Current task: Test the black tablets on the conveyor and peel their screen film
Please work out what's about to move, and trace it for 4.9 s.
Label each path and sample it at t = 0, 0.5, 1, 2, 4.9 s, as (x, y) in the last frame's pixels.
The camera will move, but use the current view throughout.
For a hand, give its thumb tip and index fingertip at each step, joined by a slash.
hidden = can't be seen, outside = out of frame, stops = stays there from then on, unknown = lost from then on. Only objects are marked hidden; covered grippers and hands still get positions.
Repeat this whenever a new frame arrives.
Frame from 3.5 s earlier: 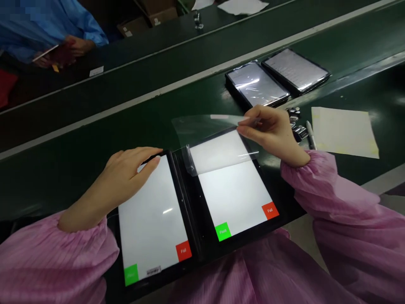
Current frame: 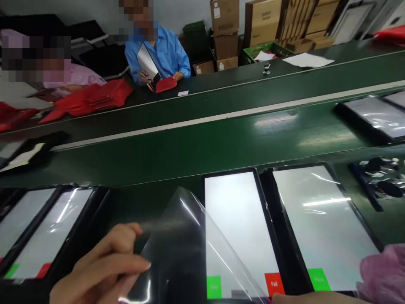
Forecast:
clear screen film: hidden (230, 190) (232, 164) (234, 185) (240, 229)

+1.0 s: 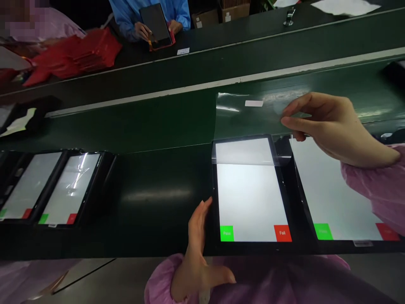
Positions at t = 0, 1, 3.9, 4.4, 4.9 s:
black tablet: (251, 191) (251, 191) (251, 191) (236, 190) (225, 189)
clear screen film: (247, 127) (248, 146) (251, 190) hidden hidden
right hand: (277, 123)/(287, 118) (286, 153)/(298, 149) unknown

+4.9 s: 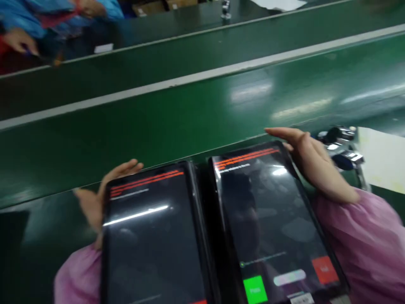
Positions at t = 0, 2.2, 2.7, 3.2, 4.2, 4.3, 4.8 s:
black tablet: (154, 241) hidden (162, 255) stops
black tablet: (273, 226) (255, 197) (276, 248) stops
right hand: (296, 131)/(263, 133) (307, 117)/(250, 136) (243, 283)/(242, 260) (289, 275)/(265, 242) (238, 219)/(234, 195) (243, 209)/(235, 188) (231, 188)/(227, 174)

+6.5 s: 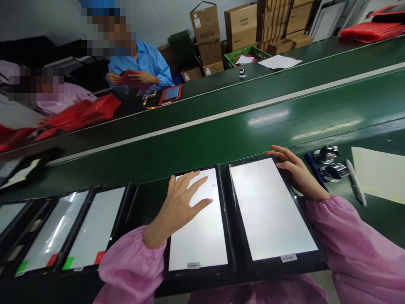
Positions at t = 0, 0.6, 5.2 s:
left hand: (208, 198)/(206, 181) (167, 214)/(164, 199) unknown
right hand: (275, 165)/(268, 149) (267, 173)/(265, 145) (256, 155)/(259, 157)

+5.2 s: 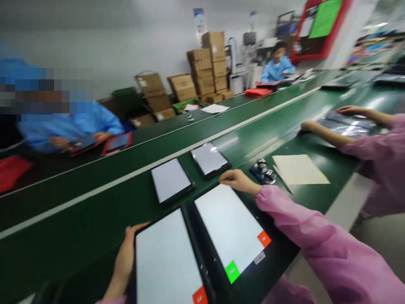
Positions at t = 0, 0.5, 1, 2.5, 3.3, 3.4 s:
clear screen film: (231, 228) (231, 228) (231, 228) (211, 193) (230, 226) (230, 226)
right hand: (214, 183)/(217, 183) (244, 257)/(241, 257) (240, 282)/(236, 284) (271, 251)/(263, 222) (225, 188)/(231, 202) (220, 196)/(231, 210)

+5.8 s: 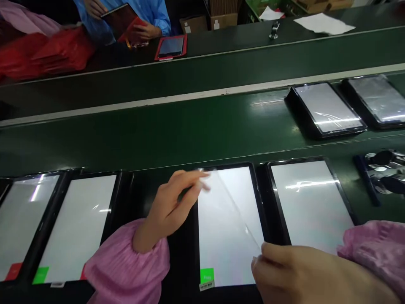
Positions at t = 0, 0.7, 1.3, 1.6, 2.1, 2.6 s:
clear screen film: hidden (225, 154) (226, 173) (226, 224) (232, 221) (231, 235)
left hand: (199, 184)/(210, 177) (179, 283)/(185, 218) outside/(223, 237) outside/(188, 286) outside/(197, 303) (197, 257)/(198, 264)

